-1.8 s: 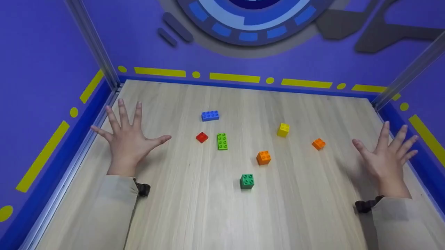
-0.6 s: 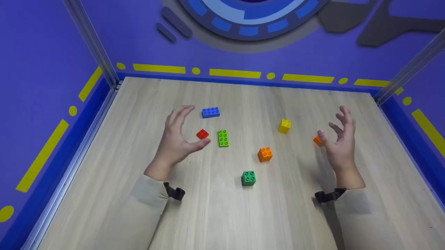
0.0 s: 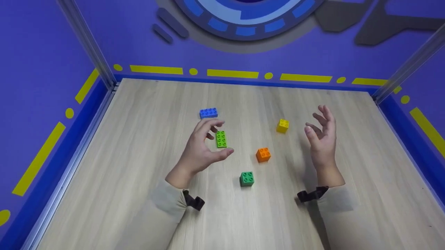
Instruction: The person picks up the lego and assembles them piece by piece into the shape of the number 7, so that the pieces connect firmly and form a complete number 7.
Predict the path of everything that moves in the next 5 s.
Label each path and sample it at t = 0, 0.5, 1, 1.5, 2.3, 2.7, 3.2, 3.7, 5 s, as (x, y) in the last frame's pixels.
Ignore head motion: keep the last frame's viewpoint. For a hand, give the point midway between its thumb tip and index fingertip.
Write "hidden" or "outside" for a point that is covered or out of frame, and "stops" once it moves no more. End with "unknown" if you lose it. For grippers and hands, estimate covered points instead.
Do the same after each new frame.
left hand: (232, 139) (242, 154) (249, 172) (249, 179) stops
right hand: (316, 119) (301, 125) (282, 137) (271, 148) (269, 153) (271, 150) (272, 149) (273, 150) (266, 158)

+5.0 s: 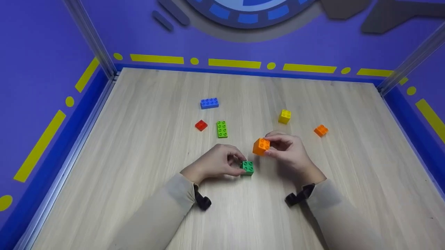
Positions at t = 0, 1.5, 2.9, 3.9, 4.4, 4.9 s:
tall orange square brick: (261, 147) (252, 161) (250, 163) (248, 159) stops
right hand: (267, 148) (257, 163) (255, 166) (263, 148) (293, 117) (290, 114)

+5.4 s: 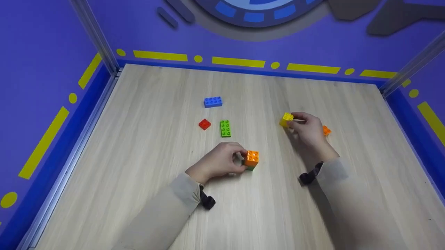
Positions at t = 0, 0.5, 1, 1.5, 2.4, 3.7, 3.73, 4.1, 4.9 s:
yellow square brick: (286, 120) (284, 119) (279, 121) (273, 124) (264, 136) (255, 151) stops
right hand: (291, 120) (289, 120) (283, 122) (278, 126) (269, 138) (260, 153) (260, 153) stops

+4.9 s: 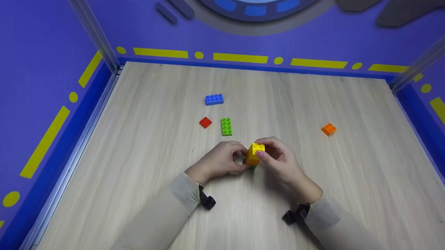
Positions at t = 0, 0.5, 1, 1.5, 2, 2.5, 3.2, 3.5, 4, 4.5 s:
left hand: (251, 164) (252, 164) (254, 156) stops
right hand: (258, 152) (258, 152) (257, 152) (258, 153) (260, 137) (250, 115) (231, 124) (230, 127) (235, 130) (240, 127)

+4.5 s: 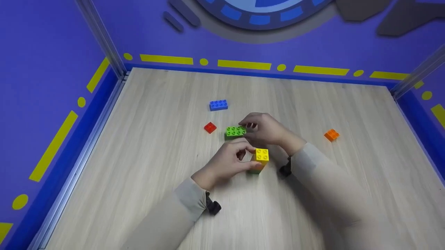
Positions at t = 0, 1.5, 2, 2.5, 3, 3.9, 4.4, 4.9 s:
lime green 2x4 plate: (236, 131) (257, 139) (257, 148) (258, 151) stops
right hand: (244, 133) (266, 144) (266, 153) (265, 157) stops

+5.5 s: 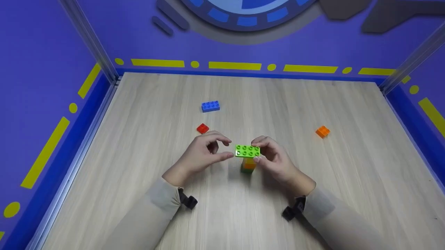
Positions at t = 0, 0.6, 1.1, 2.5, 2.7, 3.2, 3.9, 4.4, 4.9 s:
small red square plate: (202, 128) (202, 128) (203, 130) (225, 144) (227, 146) stops
left hand: (235, 152) (205, 128) (207, 133) (231, 147) (232, 150) (235, 153) (235, 152) (239, 156) (240, 156)

